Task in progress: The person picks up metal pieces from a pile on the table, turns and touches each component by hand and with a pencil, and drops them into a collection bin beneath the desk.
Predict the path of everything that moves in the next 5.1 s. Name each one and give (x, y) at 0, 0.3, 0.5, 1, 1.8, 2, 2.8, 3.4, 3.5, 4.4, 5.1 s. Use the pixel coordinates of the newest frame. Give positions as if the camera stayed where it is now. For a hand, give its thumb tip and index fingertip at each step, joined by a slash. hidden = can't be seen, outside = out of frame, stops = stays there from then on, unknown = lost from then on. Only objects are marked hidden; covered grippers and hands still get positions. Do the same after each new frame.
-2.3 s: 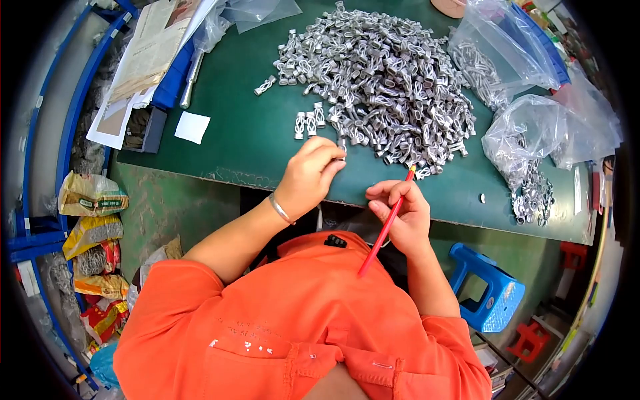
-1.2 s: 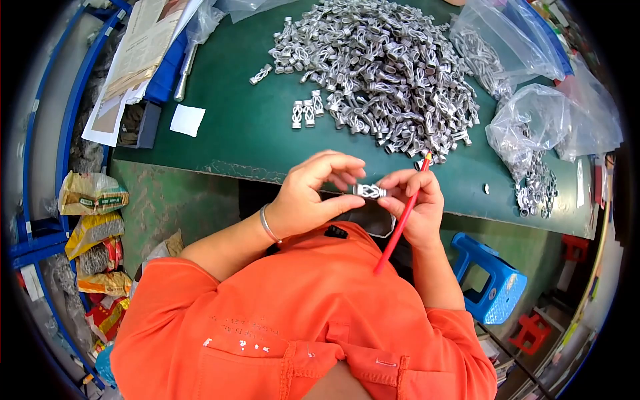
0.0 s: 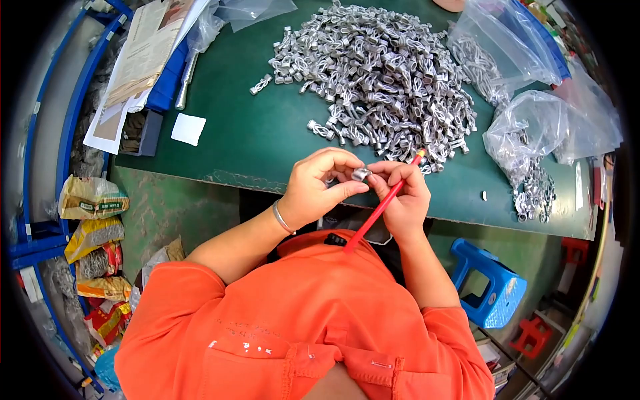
red pencil: (385, 203) (387, 206) (389, 208) (393, 211) (396, 221) (386, 212) (397, 215) (399, 228) (396, 227) (412, 225) (405, 223)
silver twisted metal piece: hidden hidden hidden hidden (336, 179) (354, 188) (367, 192) (370, 207) (368, 209) (387, 211) hidden
silver twisted metal piece: (320, 129) (320, 129) (320, 129) (320, 129) (320, 129) (320, 129) (320, 129) (320, 129) (320, 129) (351, 171) (365, 191)
left hand: (357, 183)/(357, 164) (351, 183)/(359, 166) (352, 187)/(359, 167) (355, 196)/(358, 177) (330, 184)/(330, 170) (347, 190)/(349, 183) (348, 201)/(350, 188) (349, 213)/(348, 196) (336, 177)/(332, 165) (343, 167)/(346, 161) (355, 193)/(355, 177)
right hand: (373, 175)/(389, 181) (373, 180)/(393, 187) (375, 185)/(397, 186) (373, 193)/(397, 186) (377, 197)/(395, 199) (368, 183)/(382, 180) (375, 204)/(405, 191) (375, 210)/(403, 205) (374, 213)/(398, 208) (393, 207)/(415, 201) (385, 196)/(401, 197)

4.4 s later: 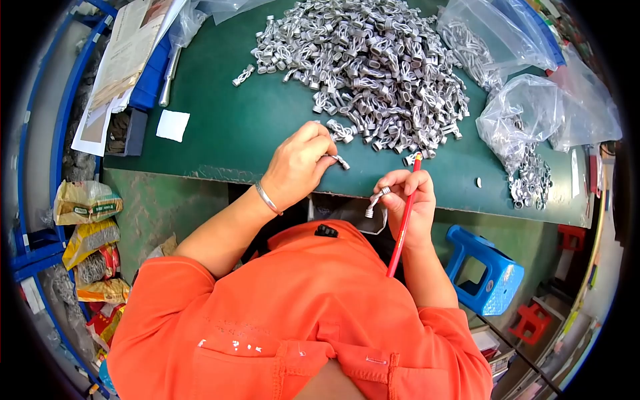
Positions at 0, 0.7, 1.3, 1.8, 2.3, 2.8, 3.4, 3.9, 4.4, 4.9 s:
red pencil: (404, 215) (396, 213) (391, 226) (353, 162) (373, 211) (379, 222) (386, 230) (373, 226) (380, 215) (377, 210)
silver twisted metal piece: (338, 160) (353, 180) (359, 202) hidden hidden hidden hidden hidden hidden hidden
silver twisted metal piece: (340, 129) (340, 129) (340, 129) (340, 129) (348, 169) (352, 182) (356, 193) (345, 185) (334, 174) (340, 179)
left hand: (330, 156)/(332, 150) (342, 183)/(342, 166) (343, 208)/(341, 197) (325, 161)/(321, 141) (326, 174)/(329, 160) (329, 187)/(334, 175) (333, 198)/(335, 188) (329, 189)/(335, 174) (332, 180)/(332, 159) (335, 182)/(329, 179)
right hand: (383, 196)/(406, 190) (374, 186)/(392, 186) (367, 212)/(397, 208) (348, 143)/(354, 139) (354, 184)/(376, 187) (358, 194)/(380, 193) (367, 198)/(389, 198) (350, 203)/(372, 204) (360, 180)/(367, 161) (363, 170)/(362, 158)

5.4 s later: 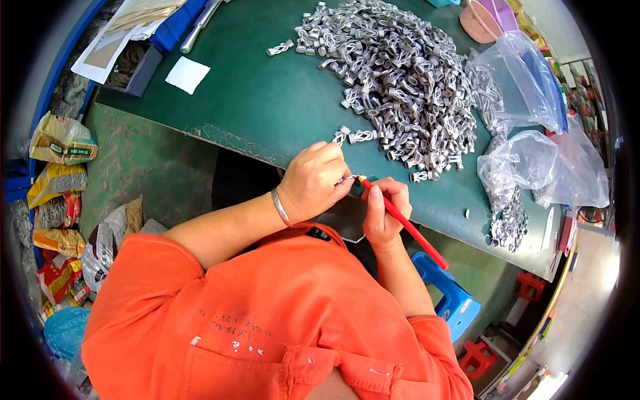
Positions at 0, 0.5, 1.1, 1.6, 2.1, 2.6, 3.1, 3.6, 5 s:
red pencil: (403, 222) (410, 221) (403, 225) (417, 200) (381, 200) (395, 229) (398, 241) (383, 234) (379, 229)
silver twisted metal piece: (347, 179) (352, 178) (400, 177) hidden hidden hidden hidden hidden hidden
silver twisted metal piece: (362, 136) (362, 136) (362, 136) (362, 136) (357, 159) (364, 194) (365, 205) hidden hidden
silver twisted metal piece: (341, 135) (341, 135) (341, 135) (341, 135) (341, 135) (341, 135) (341, 135) (344, 128) (356, 210)
left hand: (348, 178)/(343, 175) (348, 179)/(343, 176) (360, 190)/(359, 179) (340, 141)/(342, 119) (351, 170)/(355, 148) (356, 199)/(360, 183) (353, 208)/(356, 195) (345, 142)/(347, 132) (358, 161)/(364, 147)
right hand: (373, 185)/(375, 190) (377, 185)/(379, 189) (412, 187)/(415, 187) (427, 163)/(430, 155) (368, 170)/(386, 173) (373, 201)/(395, 195) (370, 215)/(409, 215) (372, 201)/(392, 207) (366, 208)/(390, 213)

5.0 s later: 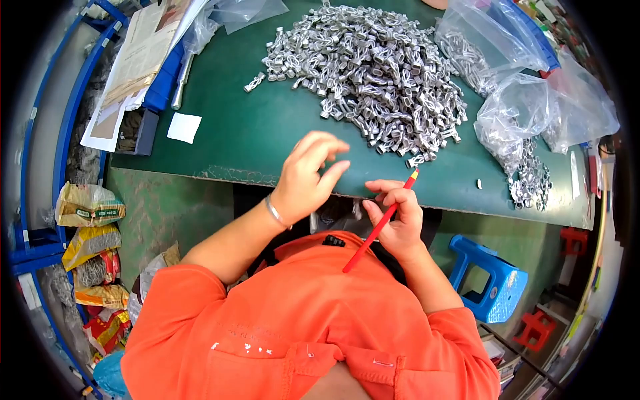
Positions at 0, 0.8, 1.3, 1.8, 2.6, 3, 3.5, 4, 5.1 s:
red pencil: (381, 222) (383, 199) (387, 209) (396, 211) (438, 173) (523, 60) (384, 205) (398, 221) (388, 217)
long slotted metal piece: hidden (345, 153) (359, 176) (370, 181) (415, 128) hidden hidden hidden hidden
silver twisted metal piece: hidden (360, 169) (362, 168) (362, 168) (362, 168) (362, 168) (362, 174) (362, 189) hidden
silver twisted metal piece: hidden (330, 126) (330, 126) (330, 126) (330, 126) (330, 126) (330, 126) (330, 126) (341, 138)
left hand: (343, 164)/(343, 149) (325, 141)/(333, 141) (347, 175)/(348, 161) (352, 183)/(354, 169) (344, 175)/(343, 162) (331, 167)/(335, 156) (349, 182)/(348, 171) (353, 196)/(356, 180) (337, 151)/(336, 131)
right hand: (365, 205)/(386, 203) (375, 172)/(384, 170) (373, 184)/(391, 182) (377, 191)/(403, 188) (430, 138)/(447, 152) (530, 34)/(537, 43) (368, 183)/(383, 181) (378, 191)/(393, 191) (374, 199)/(392, 193)

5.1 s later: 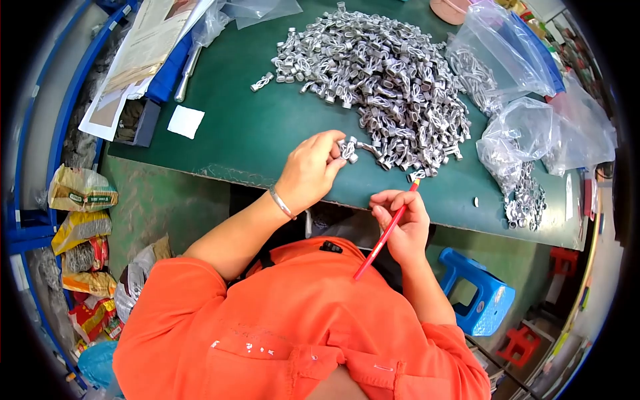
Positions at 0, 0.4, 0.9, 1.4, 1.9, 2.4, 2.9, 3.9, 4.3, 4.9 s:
red pencil: (387, 230) (390, 210) (393, 226) (387, 226) (389, 219) (386, 234) (398, 223) (394, 194) (389, 183) (390, 222)
silver twisted metal piece: (347, 148) (362, 182) (370, 200) hidden hidden hidden hidden hidden hidden hidden
silver twisted metal piece: (350, 155) (350, 155) (350, 155) (350, 161) (366, 190) (360, 223) hidden hidden hidden hidden
silver twisted metal piece: hidden (369, 150) (369, 150) (369, 150) (369, 150) (369, 150) (371, 177) hidden hidden hidden
silver twisted metal piece: hidden hidden hidden hidden hidden hidden hidden hidden (377, 159) (365, 198)
left hand: (342, 160)/(342, 141) (346, 182)/(353, 175) (350, 204)/(357, 191) (342, 162)/(342, 153) (351, 196)/(351, 182) (348, 176)/(348, 173) (353, 173)/(356, 166) (349, 221)/(353, 215) (341, 200)/(343, 193) (352, 205)/(355, 187)
right hand: (375, 211)/(393, 207) (380, 176)/(393, 174) (376, 213)/(403, 208) (374, 205)/(389, 202) (377, 197)/(396, 198) (370, 221)/(388, 218) (393, 189)/(402, 188) (385, 182)/(400, 179) (382, 169)/(394, 167) (376, 200)/(393, 197)

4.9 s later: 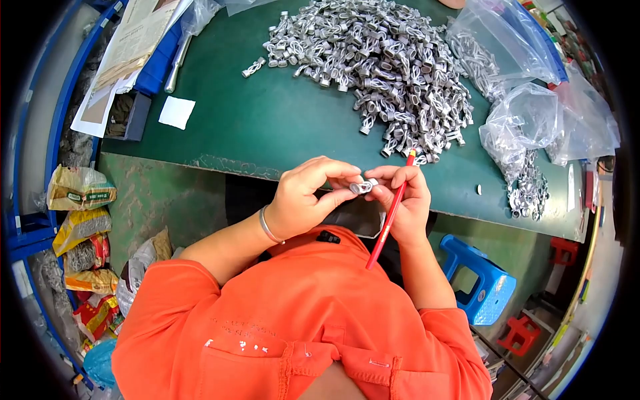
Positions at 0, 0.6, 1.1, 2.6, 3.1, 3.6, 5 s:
red pencil: (390, 211) (392, 181) (390, 209) (401, 203) (399, 211) (402, 228) (398, 221)
silver twisted metal piece: (390, 146) (388, 153) (354, 181) hidden hidden hidden hidden
silver twisted metal piece: hidden hidden hidden (373, 159) (370, 178) (367, 201) (373, 189)
left hand: (350, 193)/(352, 174) (352, 208)/(355, 198) (352, 186)/(356, 157) (353, 185)/(358, 157) (356, 188)/(359, 170) (351, 196)/(350, 194) (362, 194)/(369, 176)
right hand: (375, 188)/(393, 184) (390, 164)/(397, 162) (374, 177)/(392, 178) (391, 160)/(405, 167) (379, 186)/(402, 186) (382, 199)/(401, 202) (385, 198)/(404, 199)

